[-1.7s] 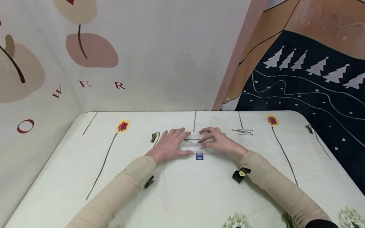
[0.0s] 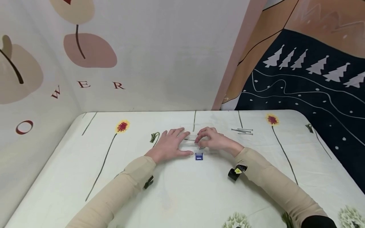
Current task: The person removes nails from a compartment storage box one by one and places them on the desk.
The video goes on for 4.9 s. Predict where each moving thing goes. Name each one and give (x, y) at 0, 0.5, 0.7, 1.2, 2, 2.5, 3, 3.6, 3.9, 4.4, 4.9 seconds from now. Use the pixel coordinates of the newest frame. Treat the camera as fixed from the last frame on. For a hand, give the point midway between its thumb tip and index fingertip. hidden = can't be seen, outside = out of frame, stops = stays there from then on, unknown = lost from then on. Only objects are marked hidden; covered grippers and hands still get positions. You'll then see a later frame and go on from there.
long metal nail: (192, 142) (191, 142) (196, 140) (208, 135) (222, 133) (233, 132) (240, 134) (243, 137) stops
right hand: (192, 144) (192, 142) (196, 138) (206, 135) (222, 134) (231, 132) (237, 133) (233, 131) (224, 133) (208, 137) (196, 142)

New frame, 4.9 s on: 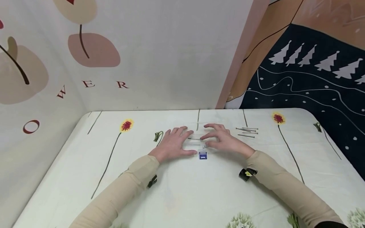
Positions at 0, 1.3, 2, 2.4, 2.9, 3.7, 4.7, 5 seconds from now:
long metal nail: (195, 139) (195, 141) (201, 139) (210, 139) (222, 138) (236, 140) (249, 133) (249, 132)
right hand: (199, 141) (196, 143) (202, 139) (210, 138) (221, 137) (235, 139) (249, 134) (248, 132)

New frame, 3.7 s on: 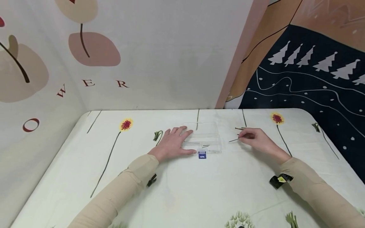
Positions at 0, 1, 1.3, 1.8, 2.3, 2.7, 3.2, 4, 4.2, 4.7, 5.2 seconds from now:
long metal nail: (235, 140) (248, 132) stops
long metal nail: (185, 141) (185, 141) (185, 141) (185, 141) (185, 141) (185, 141) (185, 141) (187, 141) (189, 141) (195, 140) (200, 139)
right hand: (235, 139) (248, 133) (247, 131) (232, 134) (210, 137) (196, 141) (194, 143) (183, 143) (184, 142) (184, 142) (190, 142)

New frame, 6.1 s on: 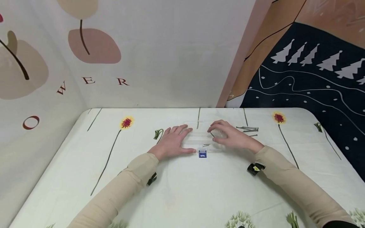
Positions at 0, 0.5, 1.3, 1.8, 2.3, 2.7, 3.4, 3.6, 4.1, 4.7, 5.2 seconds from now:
long metal nail: (213, 135) (220, 135) (225, 136) (242, 133) (250, 133) (249, 132) (240, 133) stops
right hand: (206, 136) (217, 132) (225, 134) (238, 129) (247, 128) (245, 128) (233, 132) (225, 134) (208, 143) (204, 150) (209, 152)

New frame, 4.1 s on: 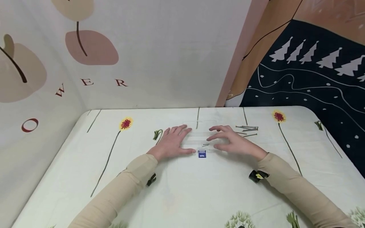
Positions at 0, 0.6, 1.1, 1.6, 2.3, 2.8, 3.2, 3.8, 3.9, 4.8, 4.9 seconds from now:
short metal nail: (205, 146) (205, 146) hidden hidden (211, 146) (212, 146) (212, 146) (215, 147) stops
right hand: (207, 143) (203, 150) (209, 152) (209, 153) (209, 151) (209, 152) (210, 152) (214, 150) stops

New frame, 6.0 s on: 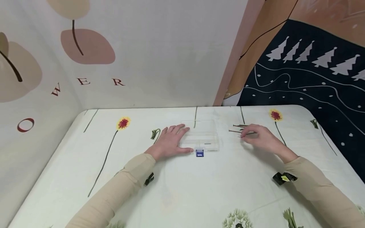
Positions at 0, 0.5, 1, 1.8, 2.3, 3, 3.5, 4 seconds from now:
short metal nail: (240, 137) (249, 136) (254, 139) hidden hidden (254, 139) stops
right hand: (238, 138) (246, 136) (251, 136) (239, 138) (226, 141) (209, 148) (206, 152) (207, 153)

